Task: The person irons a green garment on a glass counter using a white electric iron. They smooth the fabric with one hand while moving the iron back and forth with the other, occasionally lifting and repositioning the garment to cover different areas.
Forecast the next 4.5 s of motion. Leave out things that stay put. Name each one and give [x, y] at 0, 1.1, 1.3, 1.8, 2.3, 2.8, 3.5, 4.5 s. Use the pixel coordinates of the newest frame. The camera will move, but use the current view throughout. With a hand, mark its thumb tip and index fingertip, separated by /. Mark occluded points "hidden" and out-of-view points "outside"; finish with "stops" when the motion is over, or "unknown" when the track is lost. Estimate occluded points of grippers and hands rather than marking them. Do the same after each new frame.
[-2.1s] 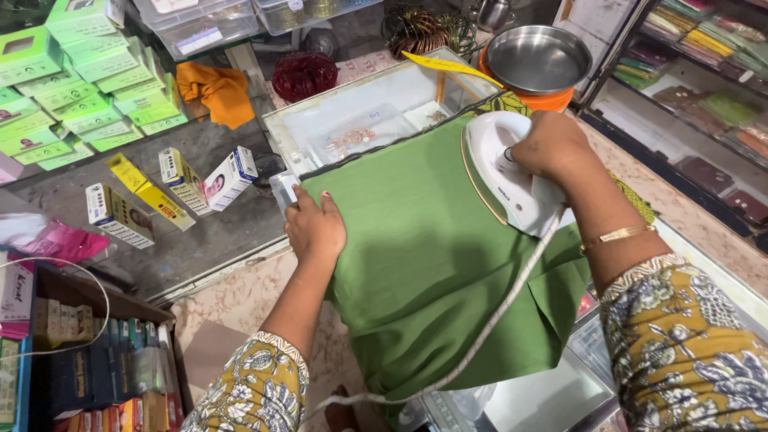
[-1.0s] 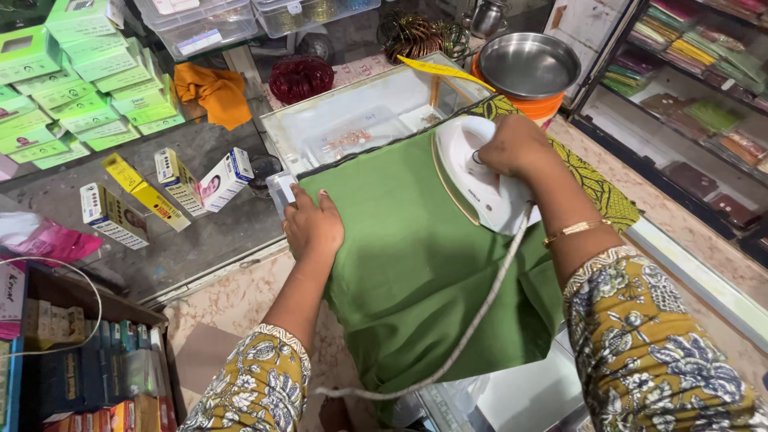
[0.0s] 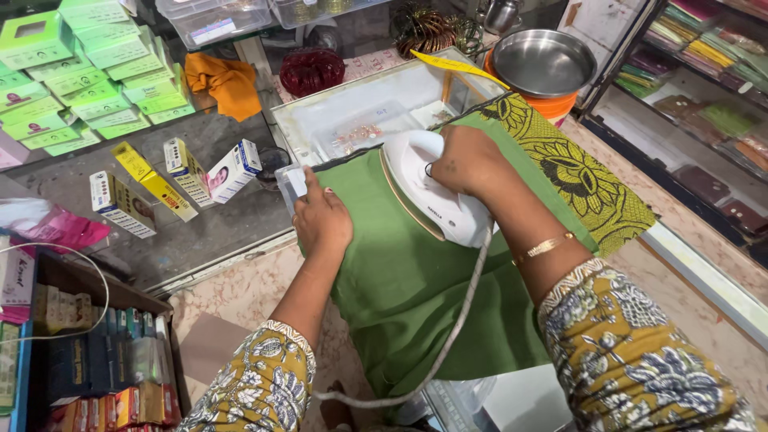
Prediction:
white electric iron: [434, 190] [405, 198] [423, 192] [493, 170] [524, 176] [529, 175] [515, 177] [503, 165]
left hand: [330, 193]/[306, 168] [327, 188]/[308, 171] [327, 189]/[306, 172] [325, 191]/[306, 173] [324, 190]/[305, 173] [382, 198]/[345, 174] [356, 201]/[305, 188] [356, 200]/[306, 187]
right hand: [439, 168]/[444, 153] [413, 177]/[414, 160] [428, 174]/[433, 155] [498, 152]/[509, 141] [527, 158]/[542, 146] [536, 155]/[547, 148] [520, 158]/[532, 146] [511, 144]/[521, 135]

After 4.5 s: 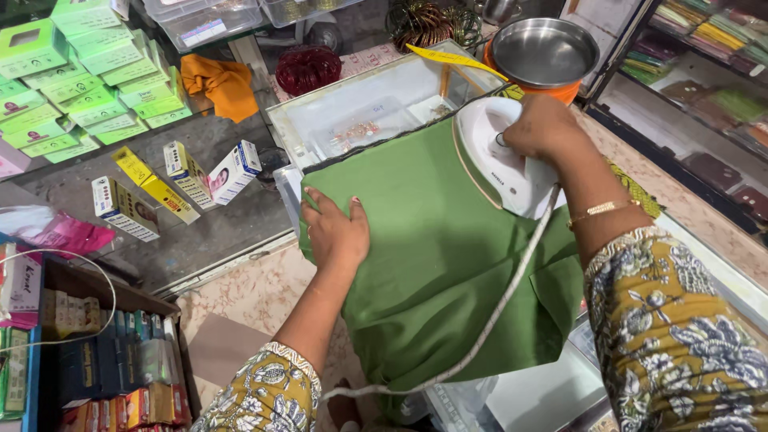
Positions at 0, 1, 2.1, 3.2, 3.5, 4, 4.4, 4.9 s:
white electric iron: [505, 158] [434, 191] [515, 175] [499, 176] [452, 209] [409, 206] [413, 229] [471, 193]
left hand: [355, 200]/[304, 187] [342, 199]/[303, 188] [344, 202]/[302, 188] [357, 203]/[301, 191] [344, 200]/[304, 190] [339, 202]/[305, 188] [333, 201]/[302, 185] [333, 203]/[300, 186]
right hand: [512, 137]/[523, 127] [438, 171]/[440, 156] [524, 154]/[535, 143] [504, 157]/[512, 147] [456, 193]/[462, 171] [413, 186]/[412, 169] [423, 207]/[421, 188] [479, 173]/[485, 153]

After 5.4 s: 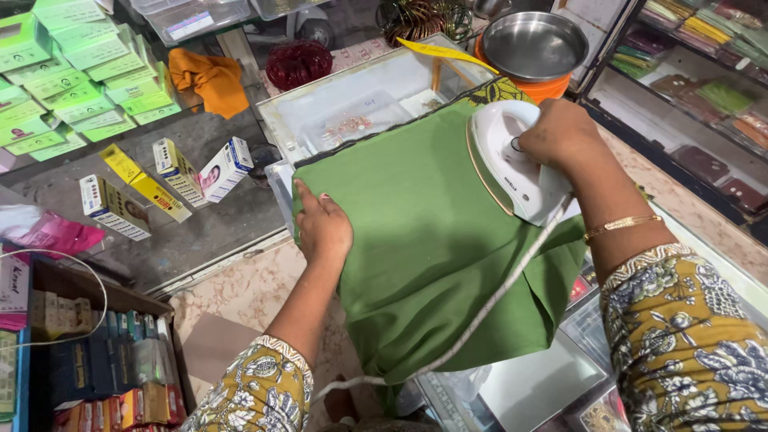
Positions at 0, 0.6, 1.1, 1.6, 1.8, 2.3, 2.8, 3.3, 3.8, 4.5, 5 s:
white electric iron: [521, 162] [509, 149] [503, 146] [451, 187] [431, 188] [421, 185] [502, 161] [489, 191] [415, 239] [392, 229] [386, 200]
right hand: [526, 143]/[540, 133] [520, 126]/[528, 116] [507, 125]/[519, 115] [452, 170]/[458, 147] [433, 171]/[436, 149] [423, 167]/[428, 150] [505, 141]/[519, 128] [494, 172]/[498, 157] [418, 220]/[420, 199] [394, 211]/[398, 190] [388, 179]/[394, 159]

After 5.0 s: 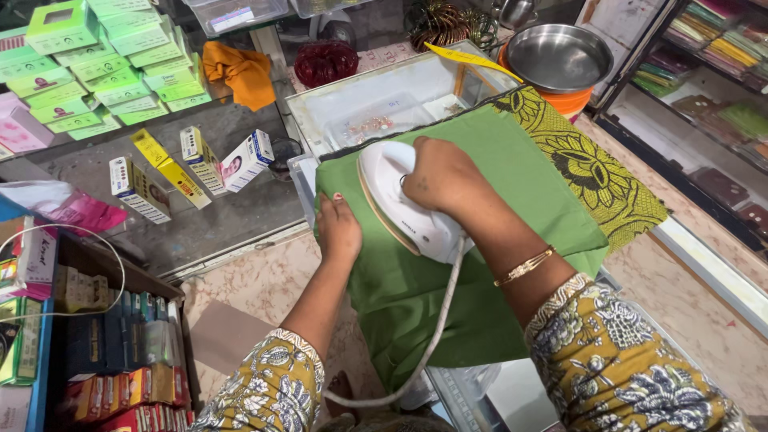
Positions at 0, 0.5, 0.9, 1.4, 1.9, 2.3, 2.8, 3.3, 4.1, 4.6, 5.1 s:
white electric iron: [409, 200] [432, 184] [466, 174] [517, 157] [541, 170] [546, 171] [503, 202] [445, 226] [429, 221] [416, 217] [399, 199]
left hand: [337, 196]/[321, 191] [339, 197]/[314, 175] [340, 198]/[321, 174] stops
right hand: [414, 180]/[420, 161] [437, 164]/[440, 146] [468, 155]/[477, 138] [523, 138]/[536, 132] [551, 152]/[558, 146] [556, 151]/[564, 146] [503, 185]/[515, 170] [447, 209]/[457, 192] [431, 201]/[442, 186] [419, 197]/[425, 181] [401, 178]/[407, 163]

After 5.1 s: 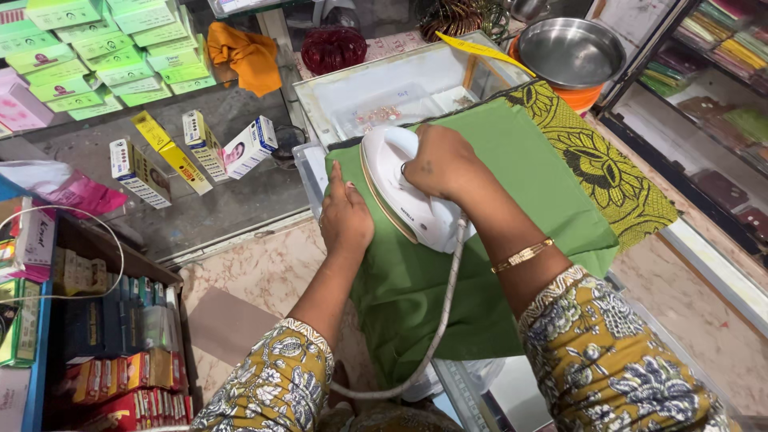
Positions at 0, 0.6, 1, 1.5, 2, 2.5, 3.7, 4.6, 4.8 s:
white electric iron: [412, 188] [446, 218] [489, 196] [534, 193] [571, 185] [550, 205] [436, 207] [500, 172] [534, 170]
right hand: [415, 167]/[421, 152] [451, 201]/[455, 181] [491, 177]/[504, 160] [540, 174]/[556, 160] [581, 167]/[590, 159] [557, 186]/[568, 178] [442, 186]/[446, 168] [507, 154]/[514, 139] [541, 153]/[558, 141]

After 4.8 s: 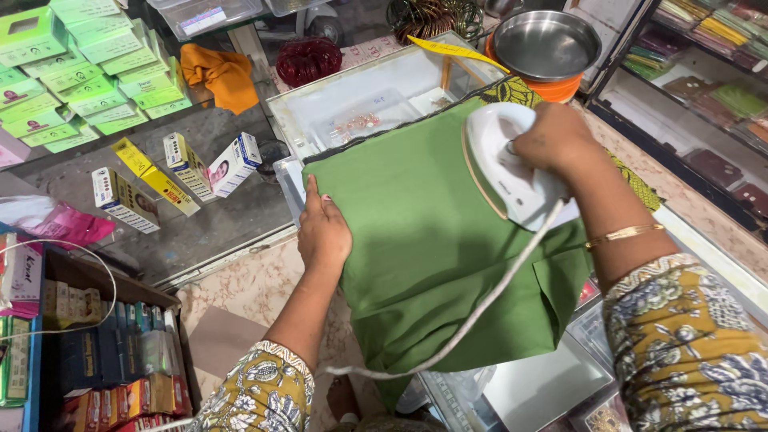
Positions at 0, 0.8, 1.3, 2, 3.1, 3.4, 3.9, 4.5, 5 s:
white electric iron: [514, 164] [543, 200] [565, 183] [466, 227] [390, 213] [378, 204] [410, 227] [478, 179] [532, 181]
right hand: [519, 146]/[535, 133] [546, 185]/[558, 173] [570, 168]/[582, 160] [465, 211]/[475, 191] [388, 194]/[397, 176] [379, 185]/[384, 168] [413, 211]/[417, 190] [476, 162]/[490, 143] [536, 167]/[547, 156]

